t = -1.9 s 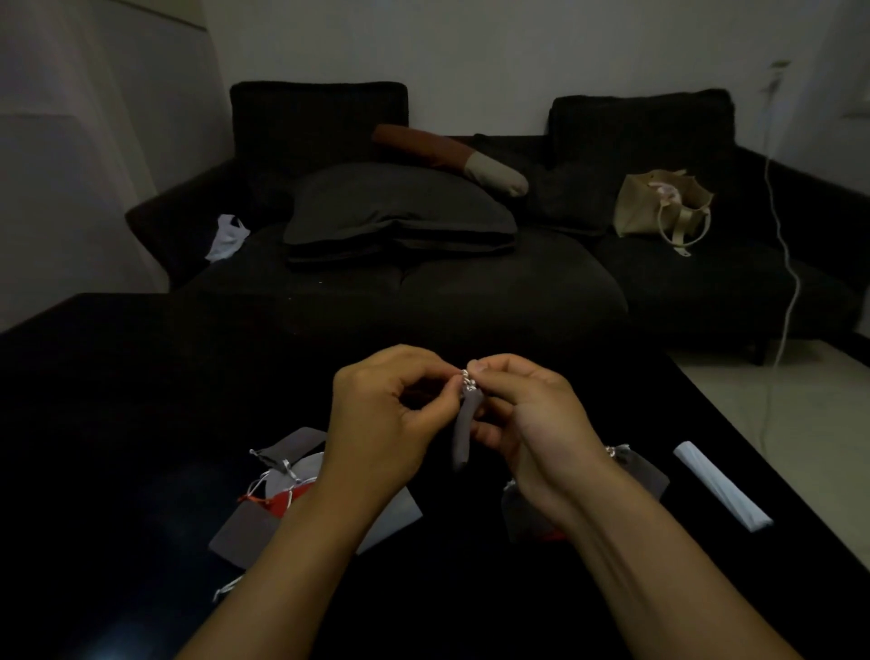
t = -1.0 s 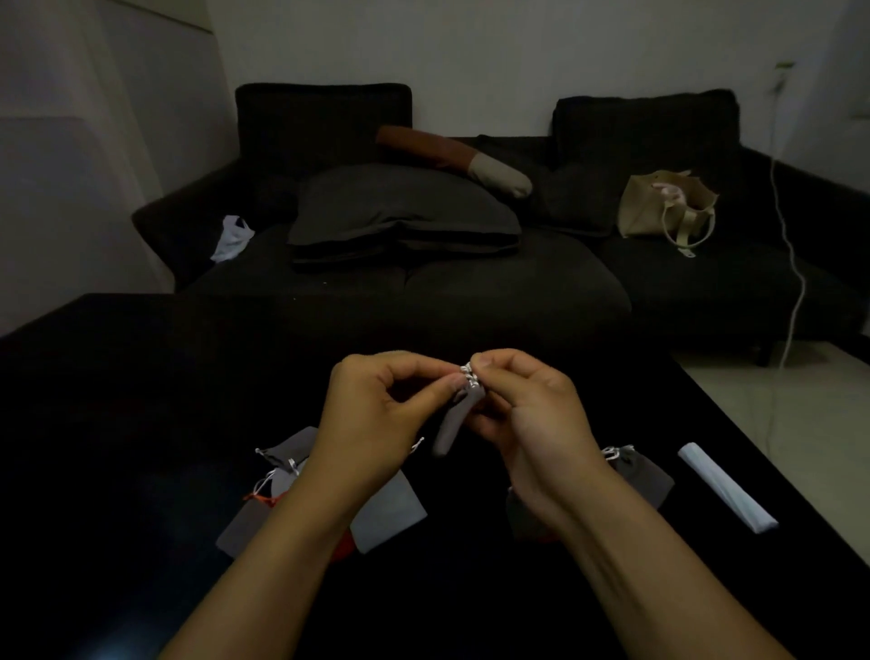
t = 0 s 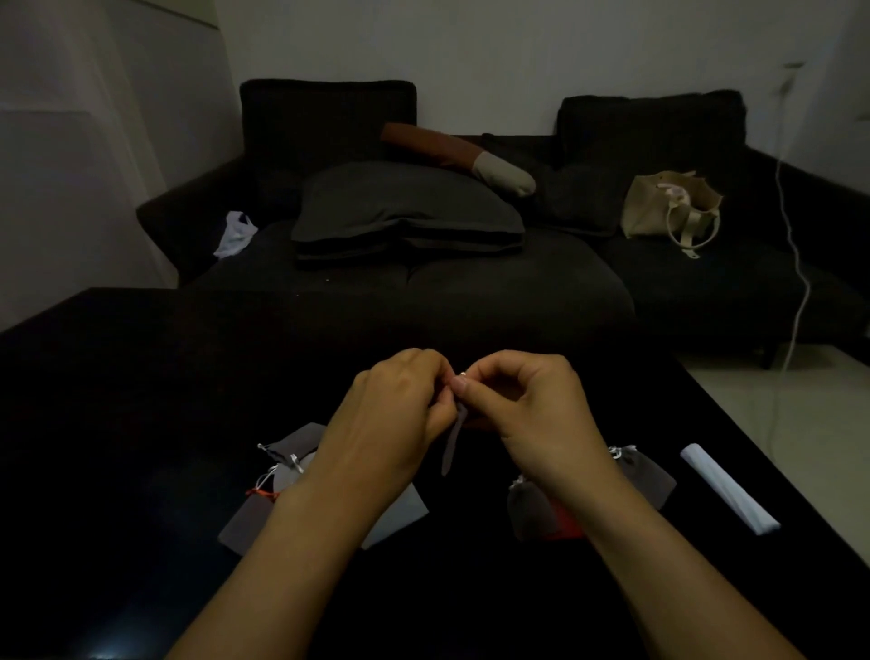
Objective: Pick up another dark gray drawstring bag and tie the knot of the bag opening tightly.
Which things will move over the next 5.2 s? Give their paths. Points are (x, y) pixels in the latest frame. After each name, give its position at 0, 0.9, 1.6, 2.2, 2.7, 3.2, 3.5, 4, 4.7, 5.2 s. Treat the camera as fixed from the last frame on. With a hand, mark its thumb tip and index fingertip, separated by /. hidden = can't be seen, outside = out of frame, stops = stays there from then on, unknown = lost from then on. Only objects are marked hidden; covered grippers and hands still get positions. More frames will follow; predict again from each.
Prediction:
dark gray drawstring bag: (453, 434) (443, 438) (438, 443) (446, 456) (433, 464) (429, 447) (428, 438) (435, 426) (448, 418) (443, 426)
left hand: (457, 387)/(458, 375) (443, 388)/(449, 384) (445, 396)/(452, 382) (448, 404)/(459, 390) (451, 406)/(455, 396) (441, 383)/(445, 373) (441, 375)/(445, 368) (424, 374)/(438, 377) (455, 398)/(454, 390) (428, 377)/(436, 380)
right hand: (453, 382)/(450, 388) (448, 396)/(445, 392) (448, 390)/(439, 400) (453, 403)/(451, 419) (450, 400)/(431, 420) (453, 374)/(433, 389) (458, 369)/(439, 382) (455, 375)/(448, 390) (454, 374)/(444, 388) (467, 373)/(461, 387)

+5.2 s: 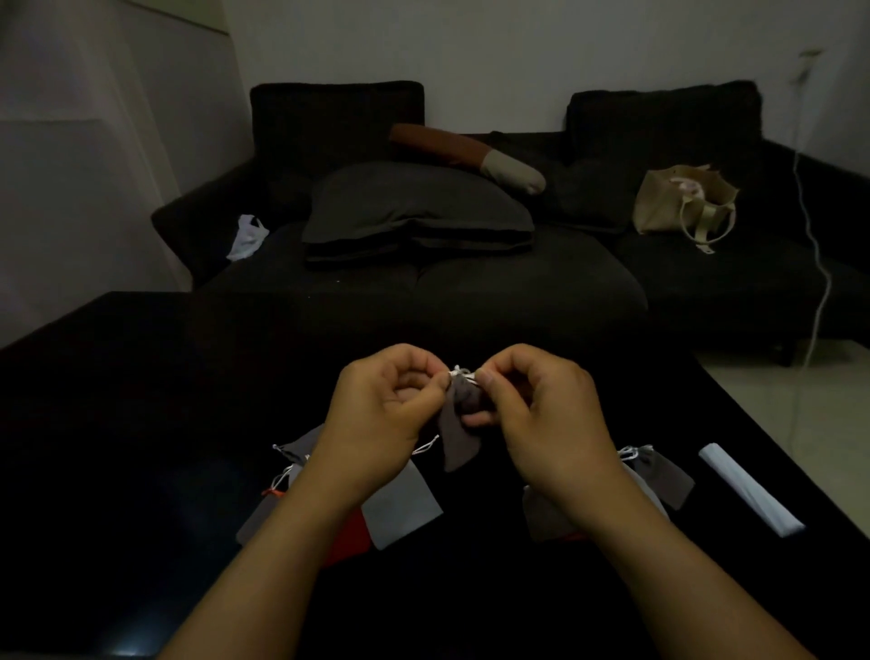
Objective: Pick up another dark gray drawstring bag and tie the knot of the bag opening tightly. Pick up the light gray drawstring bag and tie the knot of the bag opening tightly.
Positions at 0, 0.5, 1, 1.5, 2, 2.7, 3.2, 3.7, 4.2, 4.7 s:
dark gray drawstring bag: (458, 426) (467, 417) (503, 443) (521, 506) stops
light gray drawstring bag: (398, 505) (398, 505) (398, 505) (398, 505) (373, 503) (385, 421) (480, 378) (499, 350) (478, 368) (487, 409)
left hand: (441, 378)/(450, 380) (448, 368)/(459, 369) (489, 393)/(497, 390) (399, 439)/(404, 444) (346, 541)/(348, 455) (383, 352)/(411, 361) (416, 327)/(452, 331) (404, 320)/(435, 315) (376, 313)/(412, 311) (362, 341)/(373, 356)
right hand: (480, 373)/(475, 387) (501, 361)/(498, 374) (521, 406)/(509, 404) (491, 443)/(503, 439) (388, 487)/(391, 438) (421, 396)/(421, 385) (536, 327)/(531, 360) (542, 310)/(535, 319) (551, 318)/(544, 311) (558, 334)/(556, 327)

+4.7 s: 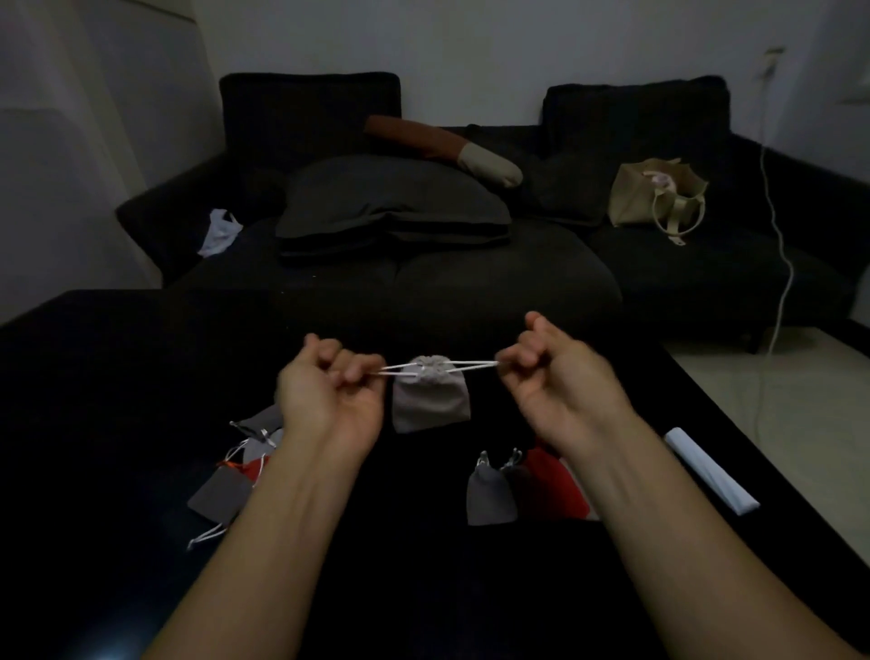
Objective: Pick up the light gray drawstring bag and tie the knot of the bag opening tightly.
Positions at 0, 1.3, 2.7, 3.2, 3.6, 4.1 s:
light gray drawstring bag: (431, 396) (438, 486) (436, 453) (428, 440) (420, 410) (437, 393)
left hand: (325, 334)/(334, 348) (453, 363)/(474, 375) (429, 350)/(443, 346) (431, 349)/(444, 343) (346, 326)/(359, 322) (387, 343)/(400, 338)
right hand: (522, 323)/(519, 316) (447, 342)/(440, 334) (433, 392)/(447, 408) (454, 347)/(443, 366) (512, 312)/(511, 345) (434, 394)/(471, 414)

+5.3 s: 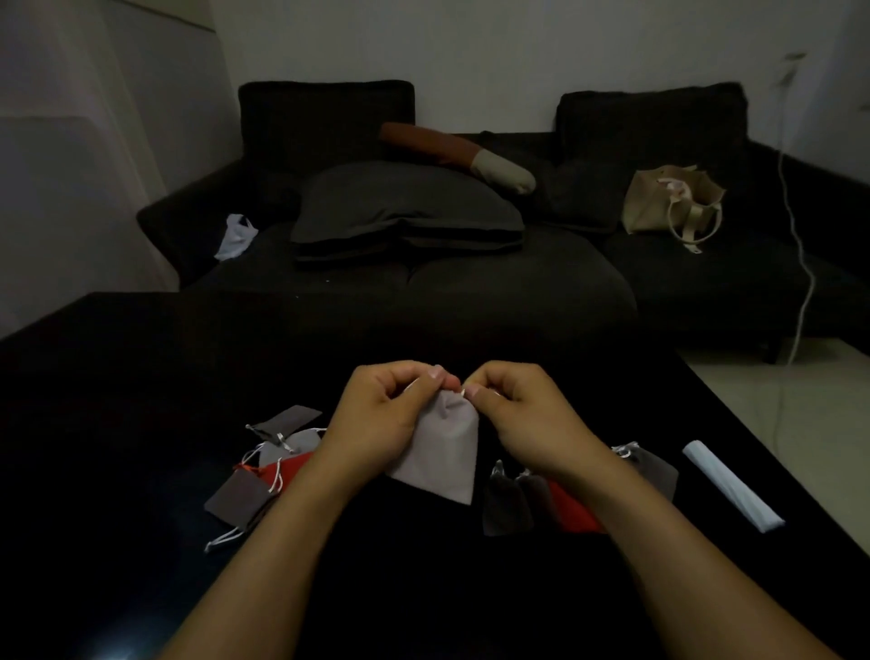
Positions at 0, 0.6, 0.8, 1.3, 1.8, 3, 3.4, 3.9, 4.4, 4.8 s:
light gray drawstring bag: (440, 449) (439, 450) (436, 457) (427, 450) (436, 456) (430, 448) (431, 445) (454, 467) (445, 463) (434, 452)
left hand: (438, 372)/(457, 381) (450, 368)/(455, 411) (462, 381)/(478, 413) (459, 389)/(471, 411) (463, 382)/(487, 406) (451, 360)/(478, 390) (454, 367)/(474, 373) (463, 370)/(471, 373) (464, 393)/(470, 400) (447, 382)/(444, 370)
right hand: (466, 387)/(456, 404) (459, 394)/(454, 381) (465, 412)/(473, 401) (468, 388)/(472, 399) (471, 385)/(476, 391) (476, 368)/(472, 377) (478, 371)/(473, 377) (474, 378)/(469, 385) (479, 379)/(473, 385) (487, 396)/(480, 398)

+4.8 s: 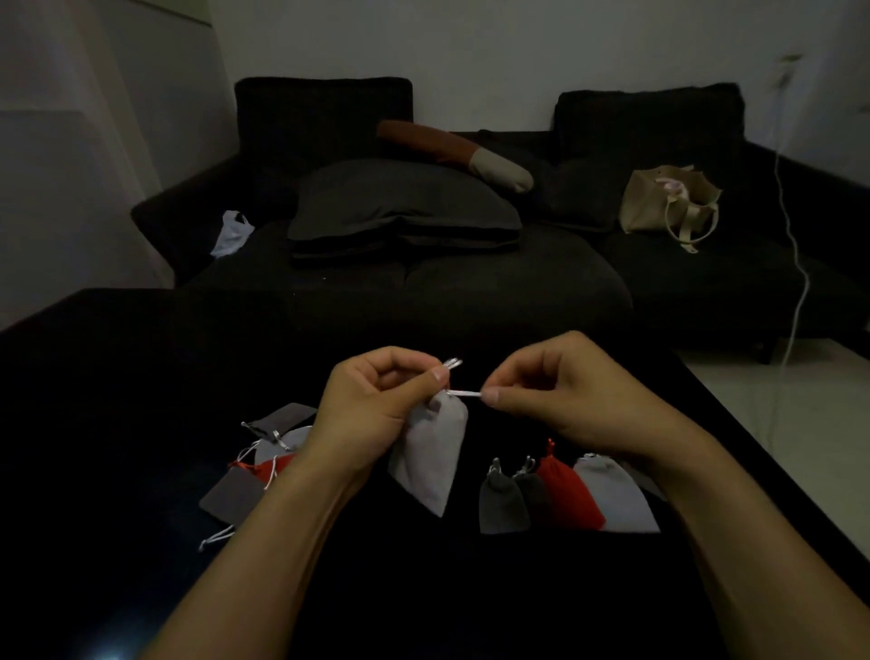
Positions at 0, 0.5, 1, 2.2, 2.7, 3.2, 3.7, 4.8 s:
light gray drawstring bag: (431, 449) (487, 477) (482, 450) (495, 455) (466, 453) (464, 446) (468, 453) (465, 476)
left hand: (445, 380)/(442, 367) (476, 406)/(473, 364) (466, 378)/(473, 371) (466, 380)/(473, 367) (465, 371)/(471, 362) (461, 371)/(464, 355) (465, 372)/(470, 355) (476, 410)/(483, 396)
right hand: (485, 393)/(478, 396) (487, 389)/(478, 384) (476, 380)/(466, 380) (490, 392)/(476, 387) (472, 388)/(453, 402) (474, 368)/(451, 387) (479, 377)/(454, 385) (472, 392)/(474, 409)

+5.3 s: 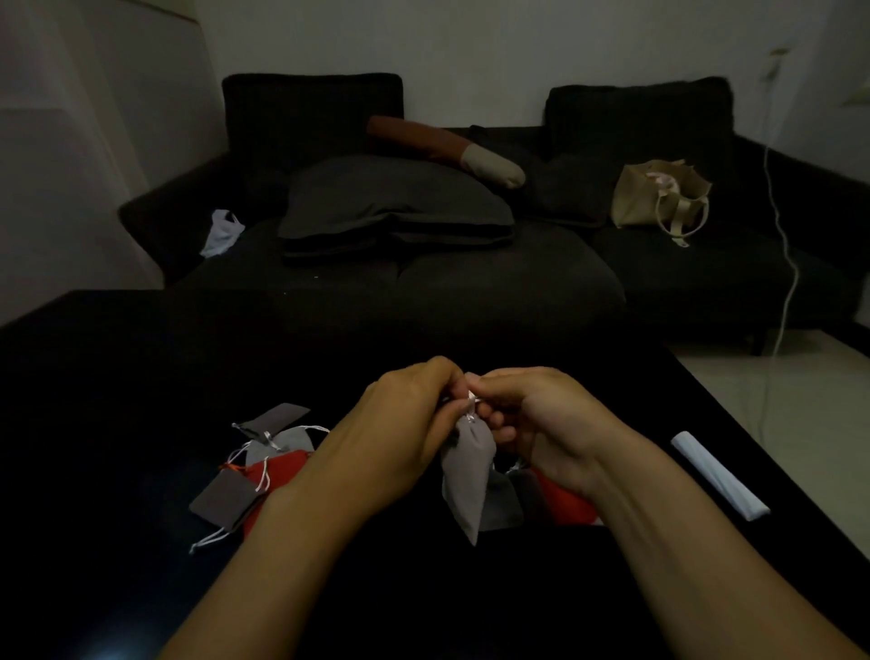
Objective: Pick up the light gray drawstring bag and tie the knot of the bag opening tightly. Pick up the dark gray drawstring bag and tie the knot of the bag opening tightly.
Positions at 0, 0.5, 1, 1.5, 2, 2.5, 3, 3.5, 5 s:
light gray drawstring bag: (468, 471) (447, 419) (424, 432) (437, 491) (426, 484) stops
dark gray drawstring bag: (275, 418) (275, 418) (275, 418) (275, 418) (275, 418) (275, 418) (337, 346) (458, 373) (472, 373)
left hand: (469, 402)/(473, 399) (417, 355)/(422, 365) (414, 384)/(421, 380) (366, 443)/(360, 410) (249, 538)/(214, 483) (260, 512)/(234, 468) (346, 372)/(339, 338) (432, 307)/(461, 315) (473, 320)/(491, 321)
right hand: (460, 384)/(463, 400) (479, 355)/(478, 374) (463, 376)/(469, 396) (444, 472)/(462, 452) (243, 477)/(246, 434) (232, 451)/(265, 436) (356, 373)/(350, 358) (496, 347)/(485, 359) (515, 297)/(507, 314)

